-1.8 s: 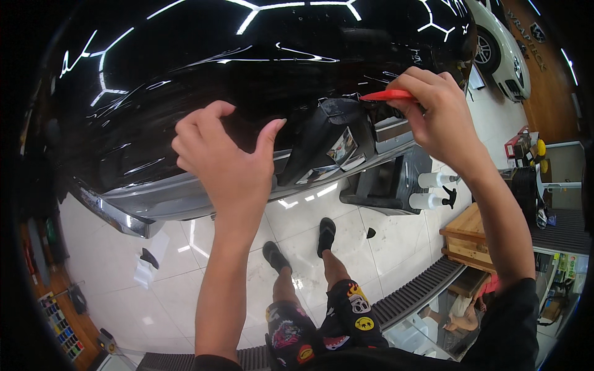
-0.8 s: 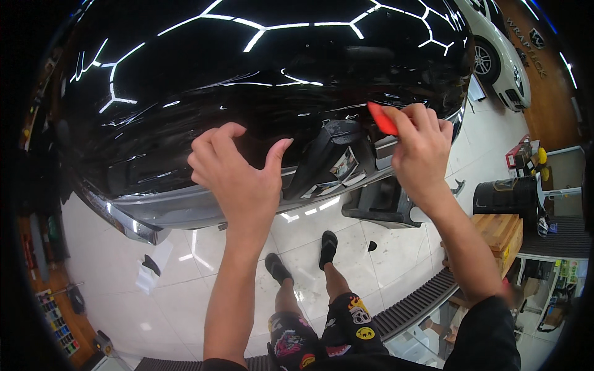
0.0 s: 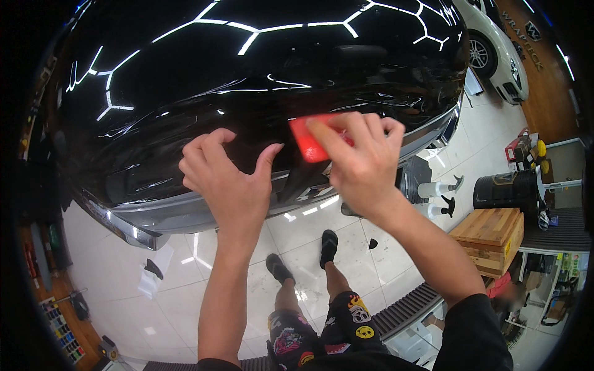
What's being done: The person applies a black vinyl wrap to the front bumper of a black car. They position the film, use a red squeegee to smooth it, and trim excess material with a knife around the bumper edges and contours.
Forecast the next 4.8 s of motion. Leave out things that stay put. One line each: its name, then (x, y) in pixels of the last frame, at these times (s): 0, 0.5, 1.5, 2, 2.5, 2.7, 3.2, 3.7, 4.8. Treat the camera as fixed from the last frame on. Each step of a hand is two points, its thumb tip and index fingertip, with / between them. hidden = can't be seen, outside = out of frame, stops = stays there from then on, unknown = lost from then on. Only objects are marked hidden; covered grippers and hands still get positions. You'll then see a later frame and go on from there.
red squeegee: (317, 137) (344, 191) (356, 316) stops
slim utility knife: hidden hidden hidden hidden (428, 198) (445, 173) (300, 142) (186, 151) (253, 131)
left hand: (273, 146)/(232, 134) (291, 181)/(252, 163) (343, 274)/(338, 258) (307, 191)/(309, 173) (253, 109)/(217, 66) (197, 130)/(148, 96) (150, 148)/(109, 122) (147, 149)/(114, 131) (135, 147)/(116, 130)
right hand: (342, 148)/(323, 124) (377, 246)/(366, 225) (399, 219)/(399, 219) (397, 199)/(400, 197) (427, 201)/(425, 196) (442, 186)/(442, 169) (329, 155)/(316, 140) (217, 157)/(204, 151) (289, 136)/(283, 127)

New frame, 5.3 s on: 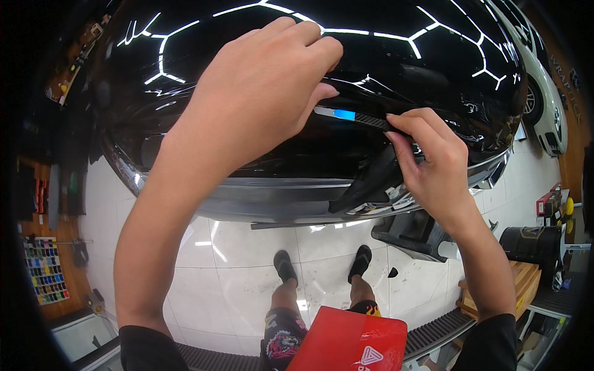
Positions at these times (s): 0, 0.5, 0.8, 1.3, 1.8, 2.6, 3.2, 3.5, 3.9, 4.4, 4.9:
slim utility knife: (353, 116) (390, 122) (396, 124) (423, 126) (435, 127) (458, 126) (473, 127) (481, 128) (506, 124) (526, 138) (480, 132)
left hand: (322, 80)/(317, 66) (332, 101)/(335, 95) (344, 100)/(347, 96) (370, 113)/(363, 97) (406, 114)/(409, 104) (440, 116)/(444, 110) (465, 119)/(461, 110) (468, 121)/(465, 118) (471, 122)/(468, 119) (463, 126)/(467, 118) (456, 145)/(465, 140)
right hand: (394, 135)/(393, 122) (426, 140)/(427, 128) (432, 142)/(432, 131) (453, 142)/(454, 132) (463, 139)/(464, 131) (481, 138)/(481, 130) (495, 140)/(494, 131) (502, 140)/(502, 132) (525, 140)/(528, 129) (521, 155)/(523, 152) (475, 138)/(475, 127)

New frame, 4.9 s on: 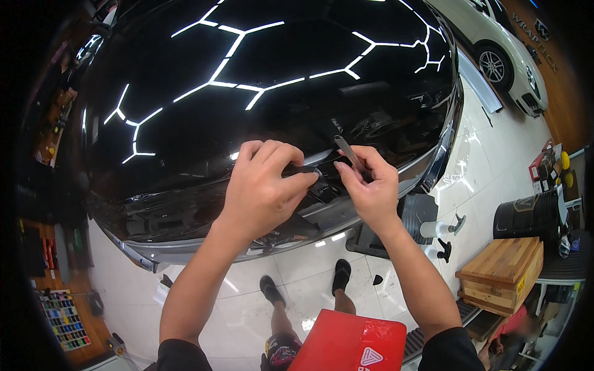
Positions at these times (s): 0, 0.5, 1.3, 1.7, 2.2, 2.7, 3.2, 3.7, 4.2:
slim utility knife: (350, 155) (344, 173) (340, 191) (342, 177) (363, 179) (292, 209) (159, 138) (175, 148) (178, 120)
strip of black vinyl: (306, 171) (307, 167) (292, 159) (254, 153) (165, 145) (170, 132) (139, 117) (159, 106) (164, 104)
left hand: (302, 185)/(308, 180) (296, 191)/(307, 180) (283, 169)/(280, 161) (241, 149)/(225, 153) (131, 100)/(132, 115) (127, 77)/(128, 90) (109, 49)/(114, 57) (185, 203)/(175, 210) (186, 189)/(189, 201)
right hand: (343, 164)/(344, 151) (333, 175)/(334, 151) (324, 188)/(323, 169) (326, 172)/(332, 159) (344, 173)/(347, 161) (277, 211)/(277, 201) (160, 157)/(172, 158) (173, 164)/(189, 163) (176, 135)/(187, 137)

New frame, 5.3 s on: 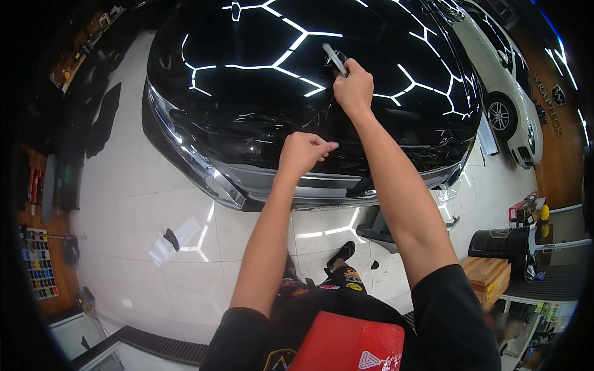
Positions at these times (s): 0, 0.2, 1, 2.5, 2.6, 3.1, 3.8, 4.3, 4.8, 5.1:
red squeegee: (350, 344) (350, 344) (350, 344) (350, 344) (350, 344) (350, 344) (350, 344) (350, 344) (414, 193) (409, 180)
slim utility knife: (336, 60) (336, 65) (331, 164) (253, 131) (253, 155) (362, 266) (397, 243) hidden hidden hidden
strip of black vinyl: (332, 79) (335, 79) (335, 106) (323, 71) (302, 56) (131, 243) hidden hidden hidden hidden
left hand: (334, 145)/(325, 150) (308, 150)/(301, 156) (320, 129)/(315, 119) (306, 90)/(301, 82) (275, 43)/(270, 41) (171, 267)/(165, 266) (303, 267)/(299, 263) (344, 240)/(345, 234) (371, 153)/(375, 141) (383, 174)/(387, 153)
right hand: (339, 72)/(343, 70) (339, 73)/(345, 75) (327, 181)/(319, 181) (243, 150)/(238, 157) (248, 174)/(243, 180) (365, 274)/(363, 264) (396, 247)/(396, 247) (412, 217)/(414, 214) (417, 195)/(421, 189) (408, 183)/(409, 177)

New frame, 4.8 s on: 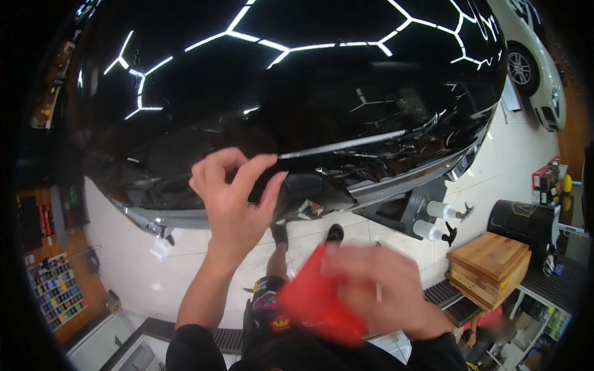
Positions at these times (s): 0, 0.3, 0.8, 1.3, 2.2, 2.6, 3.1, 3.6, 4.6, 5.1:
red squeegee: (323, 297) (383, 239) (364, 219) (361, 209) (393, 207) (361, 218) (345, 230) (336, 214) (289, 209) (306, 195)
left hand: (273, 178)/(269, 159) (303, 212)/(306, 171) (299, 234)/(302, 193) (268, 238)/(272, 212) (263, 244)/(269, 218) (264, 248)/(275, 227) (251, 228)/(260, 211) (222, 228)/(228, 214) (210, 255)/(214, 241) (229, 273)/(234, 260)
right hand: (336, 292)/(342, 289) (355, 226)/(357, 216) (342, 194)/(322, 169) (330, 197)/(303, 173) (363, 207)/(342, 183) (310, 217)/(291, 183) (293, 224)/(274, 191) (282, 218)/(263, 188) (222, 214)/(209, 190) (269, 215)/(241, 184)

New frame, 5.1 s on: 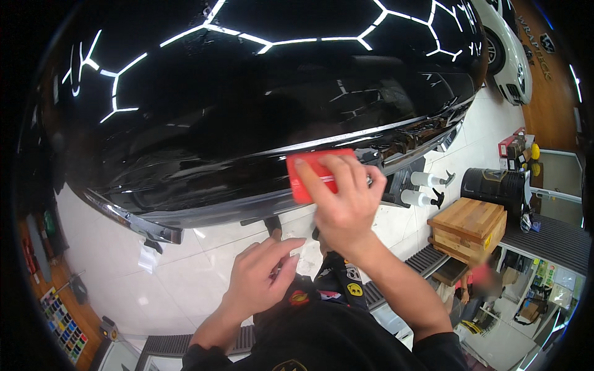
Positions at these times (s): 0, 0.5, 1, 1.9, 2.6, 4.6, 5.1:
red squeegee: (321, 174) (343, 182) (392, 151) (343, 316) (459, 264) stops
black rolling stool with spray bottles: (397, 184) (397, 184) (397, 184) (397, 184) (397, 184) (397, 184) (408, 173)
left hand: (292, 260)/(299, 243) (297, 256)/(304, 237) (292, 254)/(302, 234) (329, 242)/(340, 223) (417, 177)/(410, 165) (387, 206)/(384, 207) (385, 210)/(382, 209)
right hand: (328, 191)/(305, 163) (352, 191)/(335, 163) (411, 164)/(402, 141) (432, 325)/(435, 317) (474, 113)/(474, 101) (459, 88)/(455, 87) (407, 151)/(403, 143)

